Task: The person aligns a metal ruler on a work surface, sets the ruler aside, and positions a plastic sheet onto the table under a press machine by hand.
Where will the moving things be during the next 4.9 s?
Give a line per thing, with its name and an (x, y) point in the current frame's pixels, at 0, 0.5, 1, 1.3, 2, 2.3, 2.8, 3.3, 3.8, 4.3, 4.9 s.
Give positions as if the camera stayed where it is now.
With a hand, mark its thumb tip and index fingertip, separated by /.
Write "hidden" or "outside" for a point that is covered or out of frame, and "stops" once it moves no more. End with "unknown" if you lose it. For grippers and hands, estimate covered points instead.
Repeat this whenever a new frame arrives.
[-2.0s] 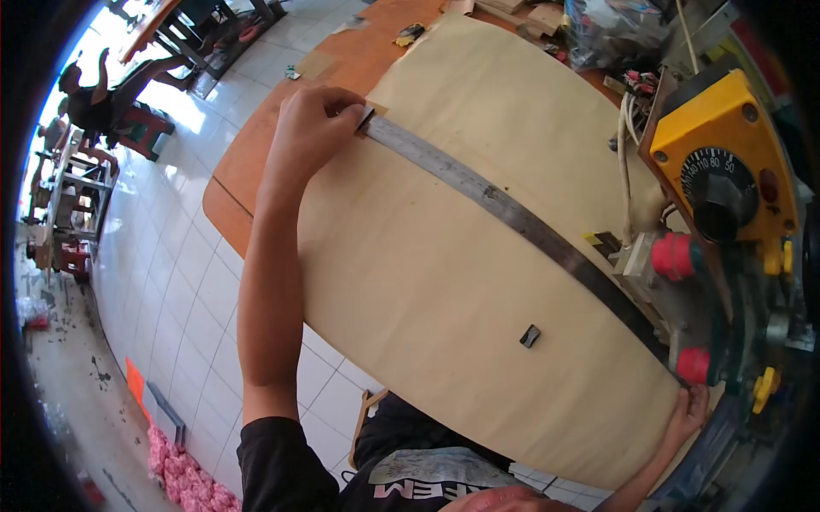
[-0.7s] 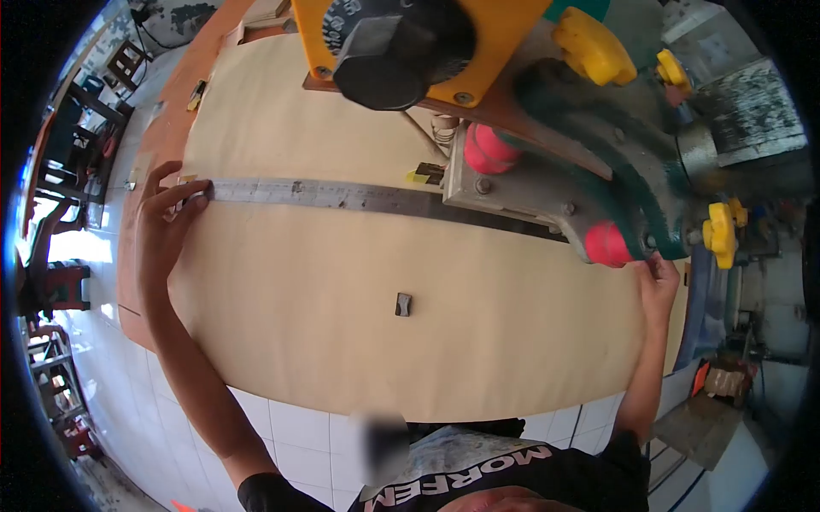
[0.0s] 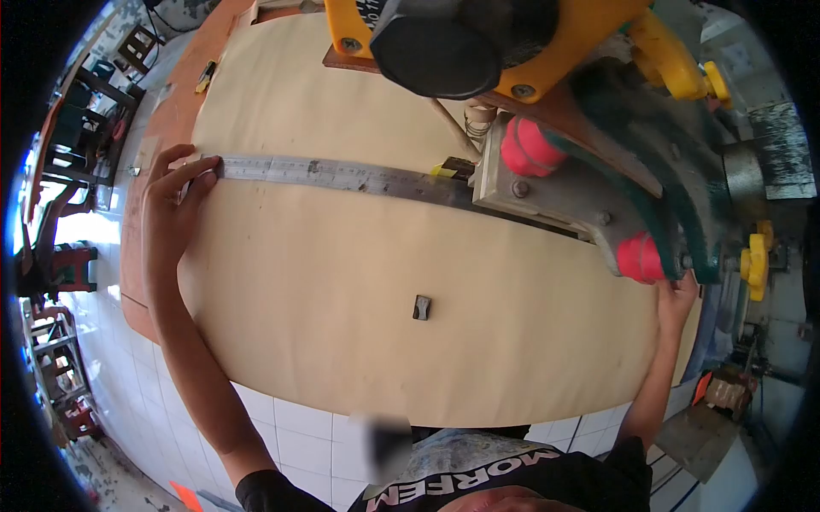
left hand: (207, 176)/(211, 158) (208, 174)/(211, 155) (202, 176)/(202, 145) (177, 174)/(182, 152) (196, 160)/(200, 148) stops

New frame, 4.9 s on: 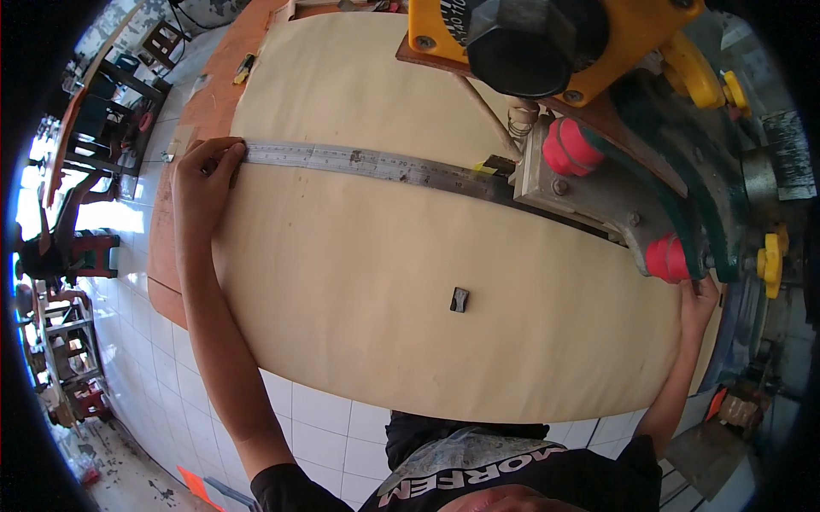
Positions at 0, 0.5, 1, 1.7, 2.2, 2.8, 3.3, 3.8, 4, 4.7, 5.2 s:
long steel ruler: (486, 186) (488, 182) (481, 186) (483, 189) (476, 190) (445, 192) (445, 191) (446, 191) (446, 192) (458, 189) (480, 188)
left hand: (238, 147)/(236, 142) (235, 146)/(233, 142) (238, 146)/(236, 141) (236, 147)/(233, 142) (214, 150)/(226, 144) (216, 163)/(219, 144) (223, 161)/(223, 139) (226, 154)/(218, 131) (225, 155)/(220, 137) (232, 150)/(229, 142) (234, 149)/(234, 139)
right hand: (683, 274)/(685, 265) (654, 421)/(661, 384) (393, 281)/(412, 197) (385, 301)/(416, 198) (383, 283)/(411, 186) (379, 276)/(398, 188) (384, 275)/(398, 186) (388, 272)/(399, 188) (388, 272)/(397, 187) (391, 270)/(402, 186) (389, 269)/(410, 186)

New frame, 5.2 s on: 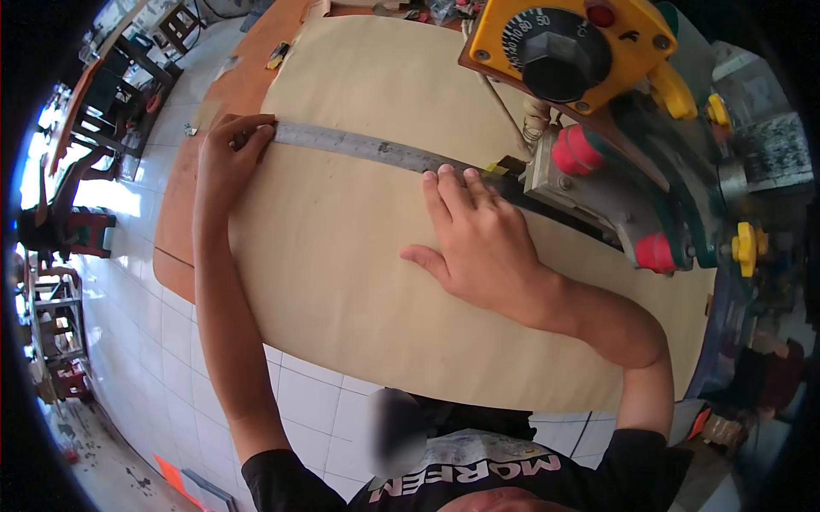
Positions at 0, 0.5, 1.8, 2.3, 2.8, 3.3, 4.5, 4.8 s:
left hand: (266, 127)/(266, 119) (266, 129)/(269, 119) (273, 130)/(273, 115) (272, 128)/(272, 121) (267, 125)/(270, 116) (267, 127)/(266, 115) (347, 169)/(331, 129) (348, 165)/(334, 127)
right hand: (409, 249)/(435, 175) (410, 247)/(434, 177) (418, 235)/(435, 178) (420, 235)/(434, 181) (437, 231)/(448, 198) (580, 405)/(574, 378) (657, 274)/(668, 253) (661, 279)/(670, 260)

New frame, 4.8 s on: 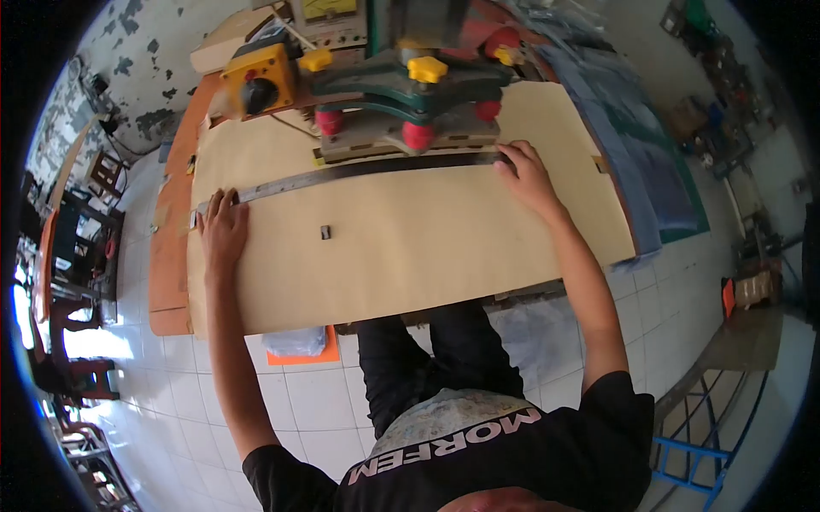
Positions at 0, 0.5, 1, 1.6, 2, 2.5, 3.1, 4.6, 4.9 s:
long steel ruler: (325, 174) (326, 180) (329, 181) (330, 181) (320, 186) (320, 186) (323, 181) (351, 180) (345, 182)
left hand: (244, 206)/(231, 190) (242, 205)/(231, 194) (242, 206)/(224, 188) (239, 205)/(224, 188) (239, 204)/(224, 188) (240, 203)/(224, 191) (238, 206)/(230, 195) (231, 212)/(227, 207) (230, 208)/(229, 200)
right hand: (499, 164)/(502, 147) (503, 168)/(505, 154) (524, 148)/(542, 124) (555, 201)/(563, 184) (608, 247)/(613, 216) (615, 275)/(618, 238) (563, 260)/(561, 234) (535, 163)/(541, 153) (528, 166)/(531, 153)

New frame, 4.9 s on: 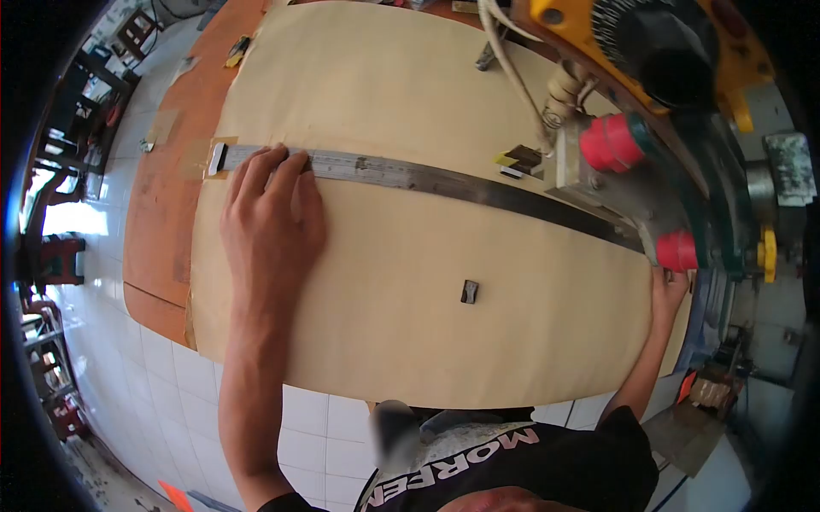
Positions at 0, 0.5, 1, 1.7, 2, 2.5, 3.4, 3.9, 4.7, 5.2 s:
long steel ruler: (495, 195) (477, 189) (478, 196) (482, 194) (494, 199) (494, 201) (492, 200) (491, 200) (470, 224) (483, 213)
left hand: (300, 174)/(299, 156) (297, 174)/(298, 155) (296, 174)/(292, 155) (301, 173)/(295, 156) (303, 174)/(298, 155) (301, 175)/(296, 155) (298, 174)/(292, 153) (295, 173)/(292, 151) (303, 198)/(297, 186) (298, 183)/(298, 162)
right hand: (655, 262)/(663, 250) (654, 263)/(658, 249) (656, 272)/(659, 256) (522, 312)/(525, 257) (496, 285)/(504, 230) (495, 275)/(501, 225) (501, 271)/(501, 224) (499, 270)/(499, 223) (497, 289)/(495, 236) (497, 281)/(495, 231)

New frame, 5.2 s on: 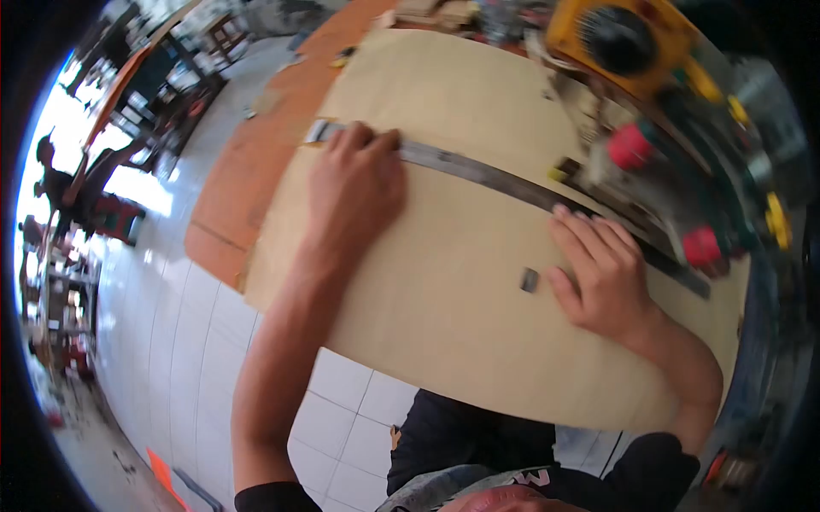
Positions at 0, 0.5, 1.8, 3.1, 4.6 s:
long steel ruler: (548, 200) (573, 225) (686, 347) (699, 385) (689, 293)
left hand: (392, 155)/(394, 140) (415, 165)/(416, 150) (394, 135)/(386, 134) (646, 391)/(688, 361) (601, 248)/(613, 241)
right hand: (557, 271)/(558, 221) (661, 336)/(668, 307) (684, 363)/(690, 352) (721, 391)/(717, 382) (714, 321)/(720, 312)

